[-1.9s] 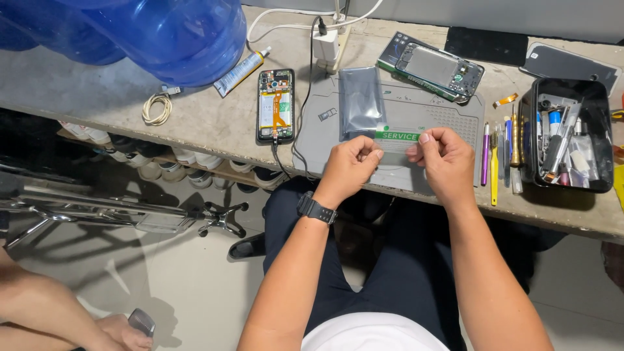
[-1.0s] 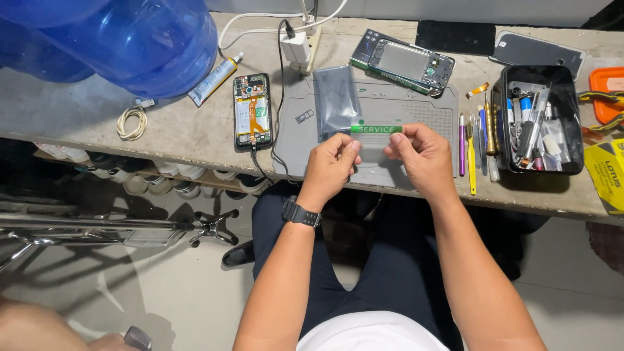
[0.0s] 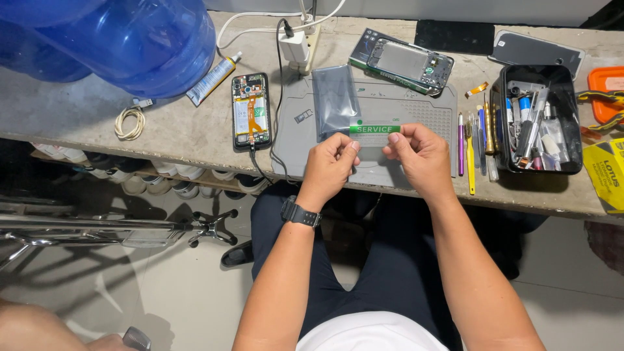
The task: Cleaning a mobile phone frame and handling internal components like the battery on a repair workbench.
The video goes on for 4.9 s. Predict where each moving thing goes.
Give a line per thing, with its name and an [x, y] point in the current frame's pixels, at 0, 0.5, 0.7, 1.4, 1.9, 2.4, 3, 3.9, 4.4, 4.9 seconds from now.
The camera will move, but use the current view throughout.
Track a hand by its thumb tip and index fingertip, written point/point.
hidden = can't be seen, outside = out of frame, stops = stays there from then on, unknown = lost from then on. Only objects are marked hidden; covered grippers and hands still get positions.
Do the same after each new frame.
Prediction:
clear film with green SERVICE label: [374, 135] [375, 134] [374, 135] [375, 133] [374, 133] [374, 133] [374, 133] [374, 134] [375, 135] [375, 152]

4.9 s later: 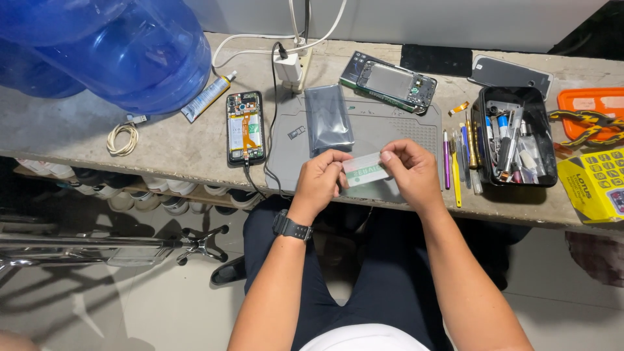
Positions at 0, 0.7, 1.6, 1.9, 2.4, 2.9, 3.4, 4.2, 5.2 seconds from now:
clear film with green SERVICE label: [365, 169] [372, 161] [335, 123] [333, 124] [335, 123] [331, 125] [321, 126] stops
left hand: [338, 166]/[353, 162] [350, 158]/[351, 171] [324, 159]/[308, 147] [320, 150]/[309, 145] [316, 146]/[301, 129] [323, 150]/[314, 131] [299, 151]/[291, 139] [327, 155]/[320, 139] [327, 161]/[323, 144]
right hand: [383, 152]/[381, 150] [385, 151]/[389, 137] [348, 125]/[349, 114] [342, 128]/[346, 115] [346, 131]/[348, 118] [337, 138]/[336, 124] [334, 138]/[334, 126] [330, 139]/[331, 127] [370, 173]/[365, 167]

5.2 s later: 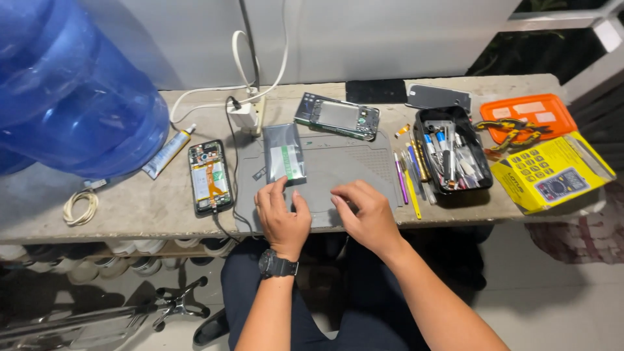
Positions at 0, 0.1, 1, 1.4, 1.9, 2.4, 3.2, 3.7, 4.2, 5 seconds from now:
left hand: [293, 194]/[287, 178] [294, 194]/[289, 179] [295, 194]/[295, 182] [292, 194]/[294, 183] [293, 194]/[295, 183] [281, 190]/[280, 183] [265, 190]/[269, 183] [279, 194]/[280, 185] [327, 198]/[329, 185] [332, 195]/[333, 195]
right hand: [334, 198]/[329, 194] [349, 207]/[343, 202] [310, 238]/[310, 207] [334, 201]/[350, 177] [314, 206]/[321, 177] [299, 230]/[297, 203] [307, 220]/[301, 219] [326, 193]/[326, 199] [339, 186]/[334, 184] [340, 202]/[336, 190]

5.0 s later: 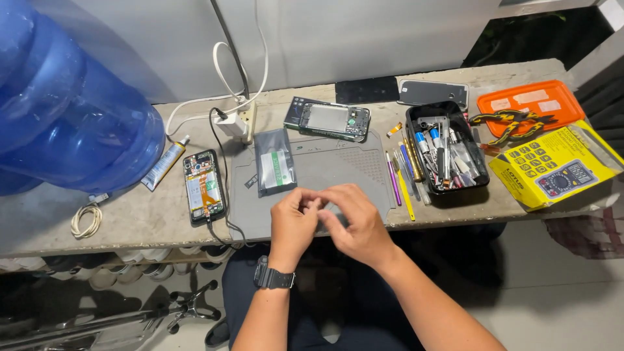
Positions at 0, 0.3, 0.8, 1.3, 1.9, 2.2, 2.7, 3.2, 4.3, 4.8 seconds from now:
small phone flex cable: hidden hidden hidden hidden hidden hidden [494, 147] [481, 144] [502, 145] [367, 199]
right hand: [320, 209]/[315, 197] [354, 193]/[350, 190] [352, 194]/[348, 194] [361, 197]/[356, 197] [472, 168]/[478, 152] [477, 172]/[470, 155] [516, 173]/[505, 159] [501, 140]/[491, 129] [505, 152]/[495, 142] [373, 202]/[360, 193]

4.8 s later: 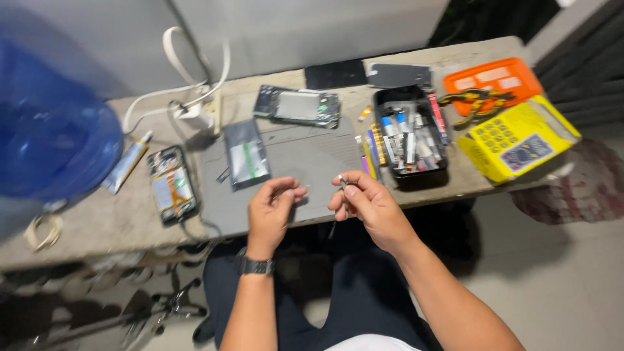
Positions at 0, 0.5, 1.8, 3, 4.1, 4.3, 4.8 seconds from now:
small phone flex cable: [342, 185] [299, 173] [316, 160] [306, 174] [288, 188] stops
right hand: [348, 188]/[335, 179] [306, 174]/[293, 168] [321, 168]/[308, 157] [311, 176]/[298, 171] [301, 190]/[289, 189] stops

